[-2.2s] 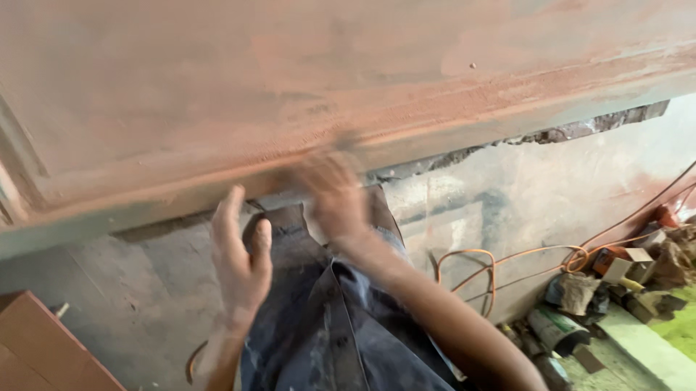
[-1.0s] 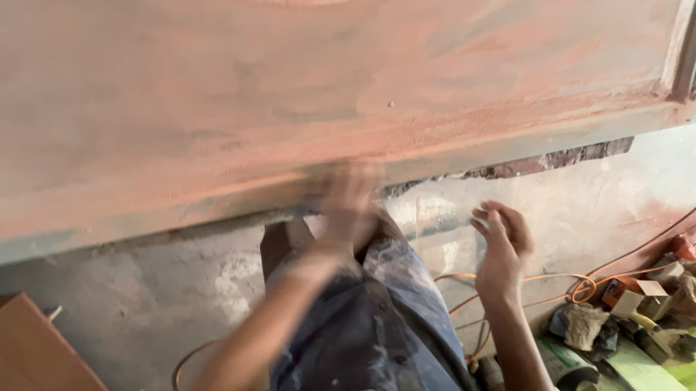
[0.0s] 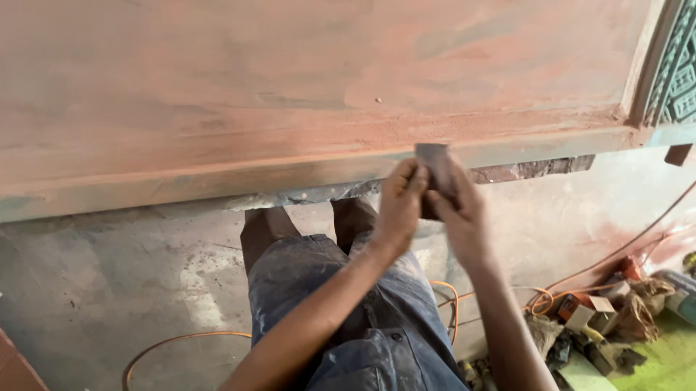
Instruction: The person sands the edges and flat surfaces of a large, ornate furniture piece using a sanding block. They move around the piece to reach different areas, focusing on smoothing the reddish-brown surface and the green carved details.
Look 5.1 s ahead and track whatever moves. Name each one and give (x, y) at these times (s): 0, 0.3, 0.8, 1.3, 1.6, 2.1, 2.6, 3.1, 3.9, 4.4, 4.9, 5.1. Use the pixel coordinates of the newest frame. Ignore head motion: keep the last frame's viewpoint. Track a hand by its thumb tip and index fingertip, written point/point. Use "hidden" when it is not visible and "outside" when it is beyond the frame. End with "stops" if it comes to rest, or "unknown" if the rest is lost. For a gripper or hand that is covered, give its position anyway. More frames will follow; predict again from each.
small folded piece of sandpaper: (433, 174) (440, 158) (439, 154) (406, 161) (421, 165) (277, 181) (225, 188) (122, 199) (197, 188) (195, 182) (222, 175) (42, 209)
left hand: (429, 171)/(443, 171) (318, 181)/(320, 160) (207, 207)/(203, 184) (280, 203)/(272, 172) (257, 210)/(250, 178) (100, 218)/(89, 182) (87, 236)/(67, 193) (36, 252)/(34, 212) outside outside outside outside
right hand: (442, 189)/(445, 156) (459, 186)/(445, 146) (440, 184)/(432, 140) (413, 185)/(416, 145) (430, 191)/(429, 147) (298, 204)/(278, 165) (259, 214)/(215, 173) (158, 225)/(128, 189) (188, 189)/(182, 167) (188, 201)/(185, 171) (208, 197)/(203, 166) (85, 241)/(46, 202)

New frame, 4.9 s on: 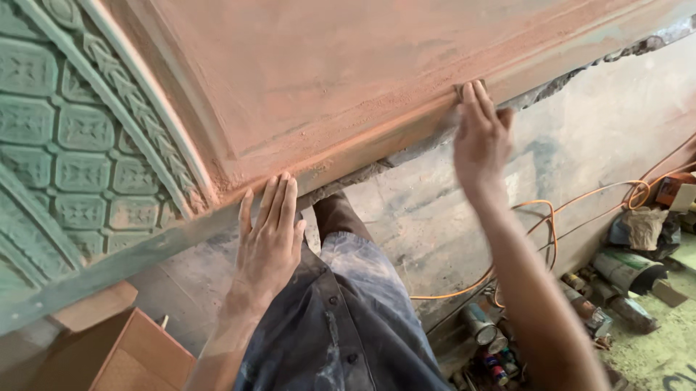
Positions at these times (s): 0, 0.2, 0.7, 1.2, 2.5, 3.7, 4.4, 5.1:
small folded piece of sandpaper: (465, 96) (314, 174) (340, 159) (344, 158) (322, 173) (347, 165) (296, 184) (264, 205)
left hand: (302, 223)/(290, 182) (296, 222)/(286, 183) (292, 221)/(280, 177) (285, 228)/(272, 183) (199, 275)/(174, 235) (207, 268)/(189, 228) (211, 260)/(196, 221) (195, 257)/(178, 217)
right hand: (449, 123)/(444, 93) (344, 195)/(325, 163) (356, 185)/(341, 149) (361, 166)/(347, 138) (316, 179)/(293, 166) (334, 193)/(331, 166) (312, 199)/(282, 171) (278, 212)/(244, 191)

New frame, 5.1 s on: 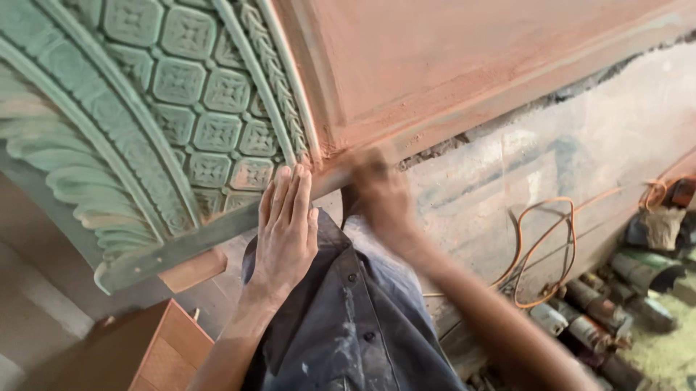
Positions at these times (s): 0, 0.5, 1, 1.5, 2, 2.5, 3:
small folded piece of sandpaper: (359, 165) (410, 139) (375, 165) (337, 165) (319, 161) (386, 143) (448, 128)
left hand: (312, 207)/(302, 168) (305, 210)/(291, 170) (324, 203)/(314, 165) (326, 190)/(317, 154) (293, 196)/(275, 167) (387, 160)/(384, 131) (417, 162)/(410, 132)
right hand: (370, 172)/(344, 151) (400, 166)/(388, 130) (374, 177)/(380, 142) (351, 181)/(338, 157) (336, 184)/(321, 168) (417, 153)/(403, 125) (444, 157)/(430, 133)

